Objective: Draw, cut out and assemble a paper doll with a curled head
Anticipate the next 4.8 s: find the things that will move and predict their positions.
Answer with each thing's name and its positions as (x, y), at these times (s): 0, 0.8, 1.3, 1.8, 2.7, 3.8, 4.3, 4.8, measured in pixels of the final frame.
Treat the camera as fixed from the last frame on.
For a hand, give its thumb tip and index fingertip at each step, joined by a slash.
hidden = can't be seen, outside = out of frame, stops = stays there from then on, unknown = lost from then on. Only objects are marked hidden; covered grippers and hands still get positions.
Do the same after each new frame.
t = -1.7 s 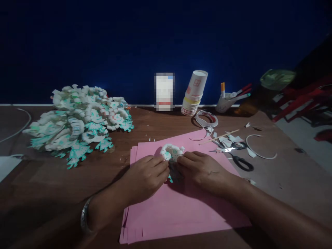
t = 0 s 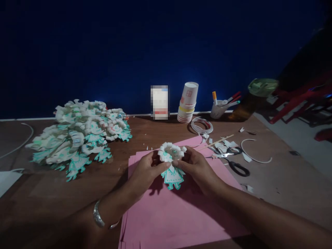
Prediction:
left hand: (168, 161)/(172, 154) (173, 168)/(170, 157) (172, 167)/(170, 157) (173, 169)/(171, 159) (175, 169)/(174, 159) (172, 167)/(171, 160) (174, 167)/(175, 162) unknown
right hand: (173, 162)/(174, 155) (172, 167)/(174, 159) (171, 170)/(171, 157) (171, 169)/(171, 158) (171, 169)/(171, 157) (173, 169)/(170, 159) (173, 168)/(170, 160) (173, 171)/(172, 163)

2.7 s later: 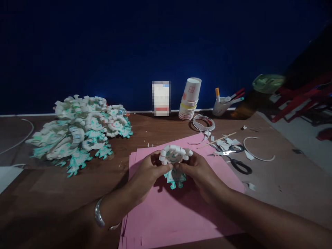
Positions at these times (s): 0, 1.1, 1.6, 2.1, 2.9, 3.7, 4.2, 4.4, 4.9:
right hand: (172, 165)/(172, 154) (174, 166)/(172, 156) (174, 164)/(171, 156) (174, 168)/(173, 160) (174, 169)/(171, 158) (173, 163)/(171, 161) (173, 164)/(175, 164) (173, 164)/(173, 163) (174, 163)/(171, 161)

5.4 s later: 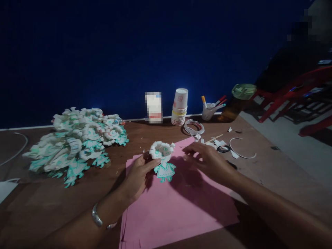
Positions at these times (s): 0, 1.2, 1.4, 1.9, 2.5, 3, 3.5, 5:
white and green paper doll with curled head: (163, 160) (158, 161) (159, 164) (160, 168) (163, 172) (164, 172) (164, 173) (167, 175)
black-handled scissors: (219, 151) (218, 162) (196, 178) (182, 185) (181, 186) (180, 186) (181, 186) (182, 185)
left hand: (163, 160)/(162, 155) (164, 162)/(159, 158) (165, 164)/(160, 156) (168, 166)/(162, 163) (173, 170)/(167, 172) (172, 169)/(167, 169) (173, 169)/(170, 169) (173, 171)/(172, 168)
right hand: (186, 155)/(183, 153) (220, 173)/(210, 156) (200, 184)/(190, 172) (187, 192)/(178, 180) (185, 194)/(178, 183) (183, 195)/(176, 185) (184, 192)/(177, 187) (186, 192)/(178, 186)

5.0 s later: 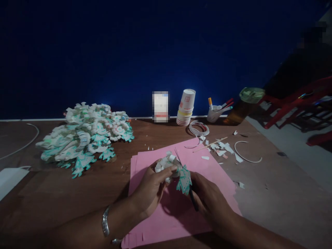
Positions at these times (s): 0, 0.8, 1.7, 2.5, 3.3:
white and green paper doll with curled head: (173, 171) (160, 151) (163, 160) stops
black-handled scissors: (188, 182) (184, 176) (184, 176) (186, 177) (185, 181)
left hand: (179, 167)/(178, 165) (164, 154)/(160, 153) (167, 161)/(163, 158) (170, 162)/(166, 159) (171, 163)/(167, 161)
right hand: (190, 189)/(183, 183) (190, 187)/(183, 175) (193, 186)/(183, 174) (195, 185)/(185, 174) (193, 189)/(182, 183)

